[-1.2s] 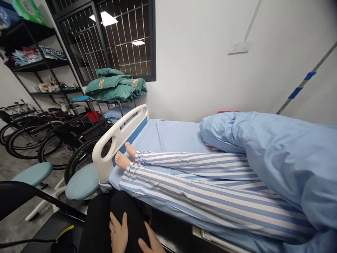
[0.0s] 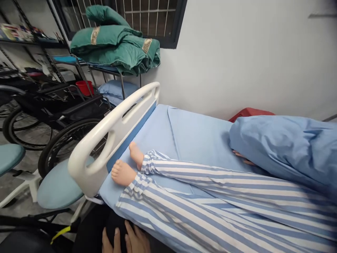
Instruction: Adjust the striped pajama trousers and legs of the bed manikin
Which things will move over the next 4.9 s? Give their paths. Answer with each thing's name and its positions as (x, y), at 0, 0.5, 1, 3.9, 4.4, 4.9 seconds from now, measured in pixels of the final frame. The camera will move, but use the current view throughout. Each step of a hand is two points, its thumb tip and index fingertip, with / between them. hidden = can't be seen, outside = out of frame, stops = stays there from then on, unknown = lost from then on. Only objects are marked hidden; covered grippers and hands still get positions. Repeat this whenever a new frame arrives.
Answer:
right hand: (125, 224)/(124, 210) (127, 232)/(127, 219) (118, 224)/(119, 211) unknown

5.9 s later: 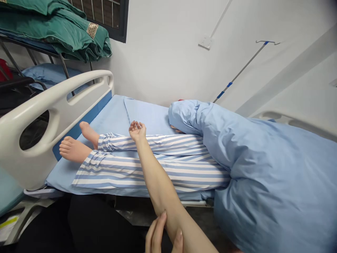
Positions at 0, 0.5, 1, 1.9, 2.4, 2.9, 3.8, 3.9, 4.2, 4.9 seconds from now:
blue and white striped pajama trousers: (161, 162) (161, 162) (161, 162) (154, 154) (154, 160) (152, 162) (152, 163) (152, 163) (153, 162) (153, 158)
patient manikin with bare feet: (187, 160) (187, 160) (187, 160) (181, 153) (181, 160) (178, 161) (178, 162) (178, 161) stops
right hand: (139, 124)/(138, 123) (134, 122)/(133, 120) (130, 123)/(129, 122) (115, 119)/(115, 125) (118, 140)/(120, 133) (119, 144)/(120, 136) (120, 145)/(122, 137) (119, 145)/(122, 137) (118, 145)/(122, 137) (116, 119)/(114, 126)

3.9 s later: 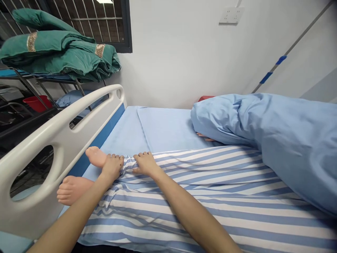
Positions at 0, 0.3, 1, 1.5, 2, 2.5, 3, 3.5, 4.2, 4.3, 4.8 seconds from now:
blue and white striped pajama trousers: (179, 191) (180, 191) (177, 191) (179, 191) (180, 191) (177, 190) (178, 187) (188, 187) (181, 190) (184, 190) (179, 186)
left hand: (118, 168)/(122, 160) (113, 171)/(117, 160) (119, 143)/(120, 152) (125, 147)/(129, 151) (130, 148)/(131, 150) (146, 142)/(148, 151) (169, 141)/(169, 150) (187, 142)/(188, 149) (159, 149)/(156, 156) (147, 147)/(144, 154) (126, 143)/(128, 149)
right hand: (133, 172)/(136, 159) (130, 172)/(136, 160) (124, 142)/(123, 150) (127, 145)/(128, 153) (134, 148)/(134, 156) (149, 141)/(150, 150) (174, 140)/(175, 149) (193, 140)/(194, 149) (191, 142)/(190, 149) (179, 143)/(179, 150) (129, 141)/(130, 150)

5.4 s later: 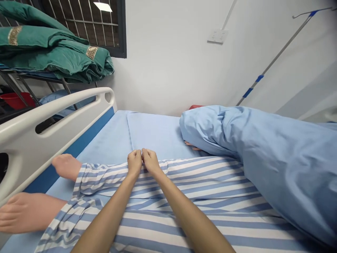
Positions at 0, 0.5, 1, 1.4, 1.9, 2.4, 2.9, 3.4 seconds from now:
blue and white striped pajama trousers: (163, 203) (168, 201) (169, 204) (160, 215) (162, 220) (154, 220) (157, 229) (170, 226)
left hand: (139, 149)/(138, 156) (165, 147)/(164, 155) (155, 152)/(155, 160) (93, 187)/(85, 203) (95, 200)/(96, 208) (94, 201)/(96, 207) (95, 202)/(99, 203) (90, 201)/(95, 202)
right hand: (143, 147)/(145, 157) (168, 149)/(169, 160) (173, 151)/(172, 158) (169, 154)/(169, 158) (157, 183)/(158, 181) (134, 206)/(136, 213) (103, 208)/(107, 221) (89, 205)/(92, 223)

